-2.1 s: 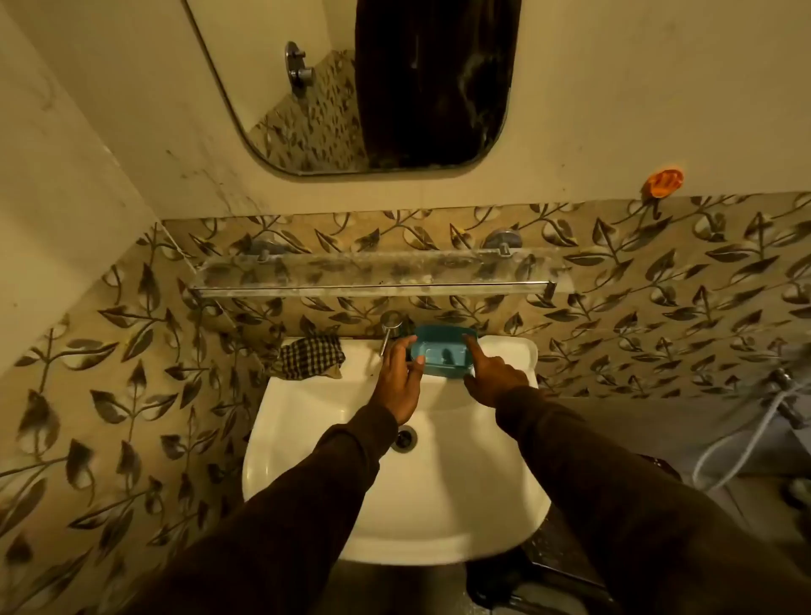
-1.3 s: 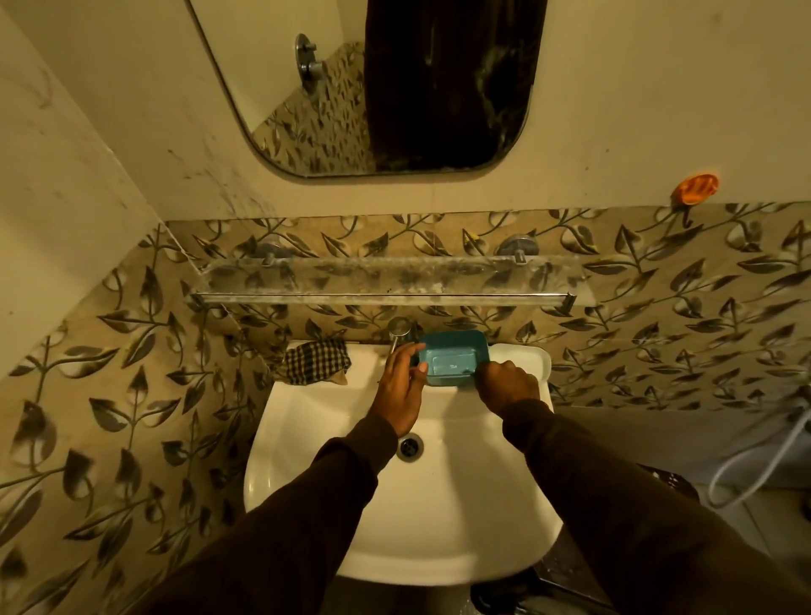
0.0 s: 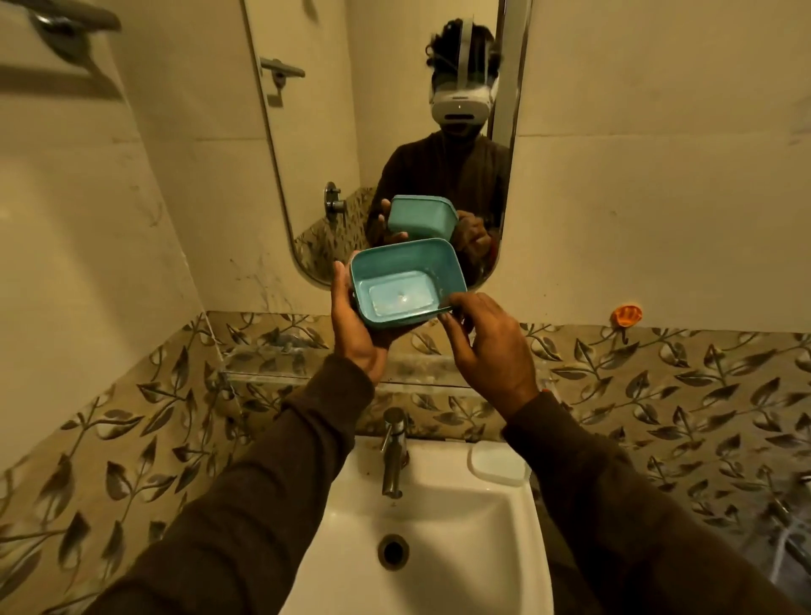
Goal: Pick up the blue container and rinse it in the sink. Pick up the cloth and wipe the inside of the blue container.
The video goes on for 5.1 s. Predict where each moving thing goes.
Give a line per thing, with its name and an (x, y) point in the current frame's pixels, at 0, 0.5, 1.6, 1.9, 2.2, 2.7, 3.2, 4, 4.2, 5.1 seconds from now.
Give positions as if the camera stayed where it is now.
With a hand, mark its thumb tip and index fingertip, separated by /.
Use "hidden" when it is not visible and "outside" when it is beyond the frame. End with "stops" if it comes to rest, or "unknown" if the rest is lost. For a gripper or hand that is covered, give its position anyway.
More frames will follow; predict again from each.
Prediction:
blue plastic container: (408, 283) (401, 272) (345, 303) (292, 304) (212, 322) (122, 358) (140, 366) (166, 356) (187, 335) (442, 293)
checkered cloth: (310, 449) (310, 449) (310, 449) (310, 449) (310, 449) (293, 449) (288, 453) (272, 444) (267, 408) (448, 246)
left hand: (341, 266)/(388, 262) (348, 259)/(406, 260) (322, 275)/(371, 286) (267, 280)/(307, 286) (179, 297)/(225, 297) (86, 339)/(147, 337) (112, 349)/(161, 354) (131, 340)/(181, 338) (149, 317)/(196, 313) (411, 248)/(445, 249)
right hand: (444, 314)/(443, 302) (432, 307)/(434, 294) (392, 313)/(402, 274) (355, 337)/(360, 311) (295, 386)/(290, 381) (295, 433)/(296, 425) (286, 464)/(289, 433) (281, 436)/(275, 421) (283, 401)/(275, 385) (463, 250)/(471, 212)

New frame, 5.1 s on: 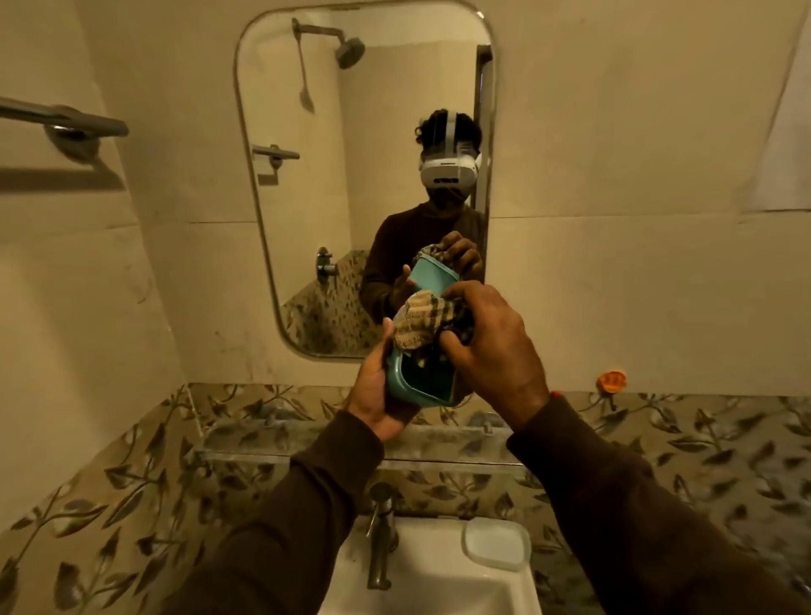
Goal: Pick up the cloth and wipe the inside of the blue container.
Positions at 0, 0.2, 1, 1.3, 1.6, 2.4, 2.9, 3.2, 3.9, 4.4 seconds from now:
blue plastic container: (424, 368) (459, 364) (460, 366) (461, 384) (455, 398) (446, 395) (446, 411) (441, 404) (439, 410) (444, 411)
checkered cloth: (428, 322) (458, 364) (448, 388) (458, 386) (454, 397) (449, 398) (438, 391) (433, 390) (442, 420) (454, 409)
left hand: (392, 325)/(426, 323) (432, 328)/(463, 326) (428, 341)/(472, 343) (441, 350)/(476, 357) (441, 375)/(475, 380) (433, 373)/(470, 376) (426, 390)/(463, 396) (425, 384)/(461, 388) (438, 385)/(468, 392) (434, 381)/(469, 394)
right hand: (441, 330)/(447, 293) (455, 344)/(466, 308) (444, 397)/(429, 369) (449, 371)/(457, 343) (462, 417)/(458, 368) (441, 372)/(437, 368) (428, 409)/(430, 397) (426, 395)/(428, 379) (450, 435)/(425, 430) (453, 397)/(429, 381)

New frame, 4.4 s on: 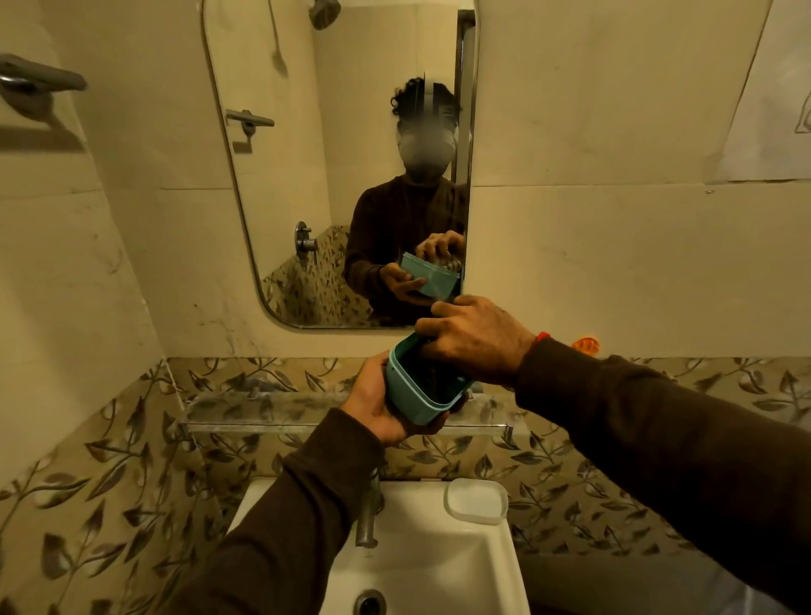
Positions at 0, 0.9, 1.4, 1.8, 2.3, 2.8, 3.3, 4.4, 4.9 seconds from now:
blue plastic container: (427, 375) (408, 357) (419, 365) (418, 359) (424, 353) (417, 348) (420, 358) (409, 360) (429, 375)
checkered cloth: (437, 372) (409, 368) (409, 348) (405, 360) (418, 341) (402, 367) (421, 344) (439, 299) (431, 354)
left hand: (417, 347)/(451, 359) (390, 341)/(424, 333) (387, 338)/(431, 343) (392, 345)/(426, 343) (403, 337)/(434, 333) (396, 329)/(422, 320) (403, 330)/(430, 332) (387, 344)/(437, 341) (408, 356)/(452, 352)
right hand: (436, 361)/(413, 346) (407, 357)/(383, 345) (409, 369)/(408, 333) (404, 377)/(389, 357) (418, 330)/(408, 311) (405, 375)/(378, 353) (420, 344)/(406, 315) (439, 285)/(441, 260) (425, 338)/(428, 315)

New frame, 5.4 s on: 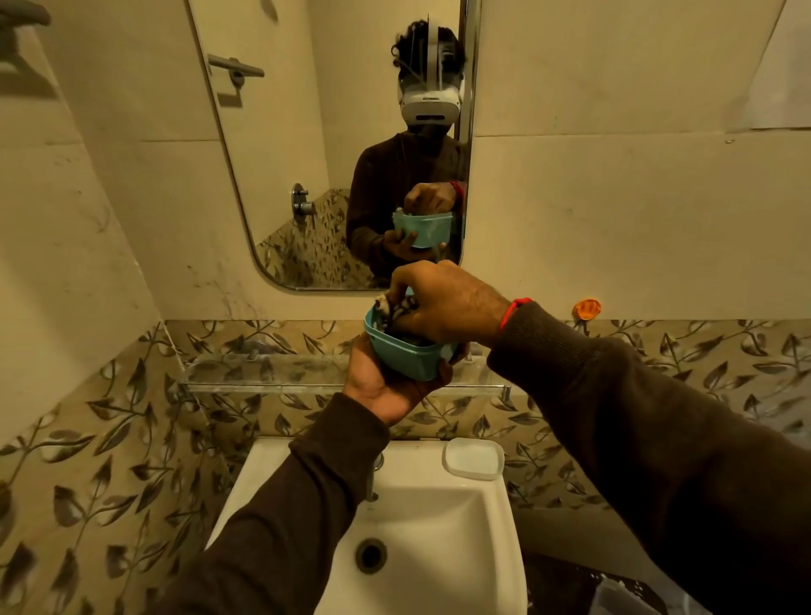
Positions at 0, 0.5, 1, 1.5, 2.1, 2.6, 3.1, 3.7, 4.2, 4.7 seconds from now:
blue plastic container: (411, 335) (412, 320) (420, 320) (428, 330) (416, 314) (405, 326) (390, 312) (425, 336) (410, 338) (395, 339)
checkered cloth: (399, 313) (395, 321) (422, 307) (433, 320) (411, 335) (421, 277) (439, 237) (429, 319) (414, 307) (396, 291)
left hand: (390, 311)/(438, 311) (389, 302)/(432, 305) (397, 296)/(435, 301) (402, 299)/(424, 283) (380, 296)/(398, 272) (373, 291)/(407, 286) (369, 311)/(412, 300) (401, 310)/(439, 312) unknown
right hand: (391, 318)/(389, 299) (389, 333)/(372, 309) (417, 283)/(410, 266) (440, 310)/(428, 289) (390, 325)/(385, 307) (437, 257)/(414, 245) (464, 209)/(454, 200) (423, 300)/(417, 288) unknown

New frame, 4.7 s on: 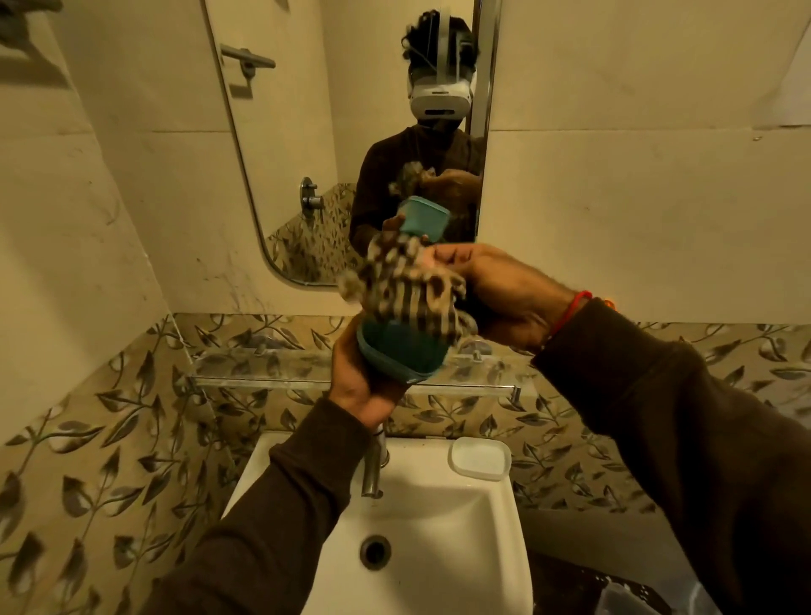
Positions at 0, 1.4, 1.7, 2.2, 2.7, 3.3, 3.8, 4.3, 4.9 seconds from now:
blue plastic container: (405, 337) (416, 341) (421, 346) (424, 344) (423, 336) (411, 336) (426, 344) (411, 338) (419, 337)
checkered cloth: (409, 289) (406, 359) (412, 355) (423, 336) (412, 367) (419, 346) (407, 364) (409, 359) (420, 310)
left hand: (374, 309)/(406, 304) (384, 328)/(428, 327) (392, 333)/(434, 331) (403, 323)/(436, 314) (392, 307)/(410, 290) (385, 315)/(411, 303) (397, 324)/(437, 324) (391, 322)/(428, 320) (392, 318)/(424, 319)
right hand: (424, 272)/(403, 279) (415, 357)/(376, 343) (429, 370)/(388, 355) (428, 349)/(417, 319) (400, 359)/(393, 357) (417, 291)/(407, 312) (384, 355)/(379, 343) (397, 358)/(379, 341) (421, 340)/(395, 306)

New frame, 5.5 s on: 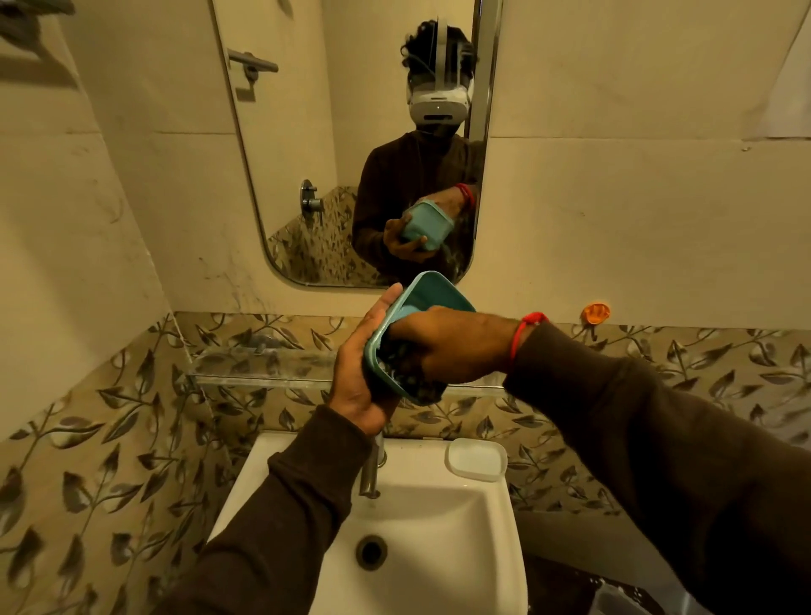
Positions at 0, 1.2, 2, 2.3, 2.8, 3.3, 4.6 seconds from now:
blue plastic container: (418, 336) (399, 320) (412, 342) (411, 343) (414, 360) (405, 351) (397, 344)
checkered cloth: (408, 365) (515, 279) (433, 331) (408, 354) (396, 382) (406, 363) (446, 224)
left hand: (381, 312)/(402, 290) (363, 311)/(417, 309) (391, 307)/(418, 298) (385, 323)/(429, 324) (390, 333)/(428, 338) (388, 328)/(425, 334) (367, 320)/(407, 318)
right hand: (409, 363)/(382, 352) (541, 259)/(515, 246) (442, 296)/(429, 286) (396, 342)/(382, 326) (398, 381)/(382, 368) (412, 367)/(374, 341) (495, 173)/(478, 145)

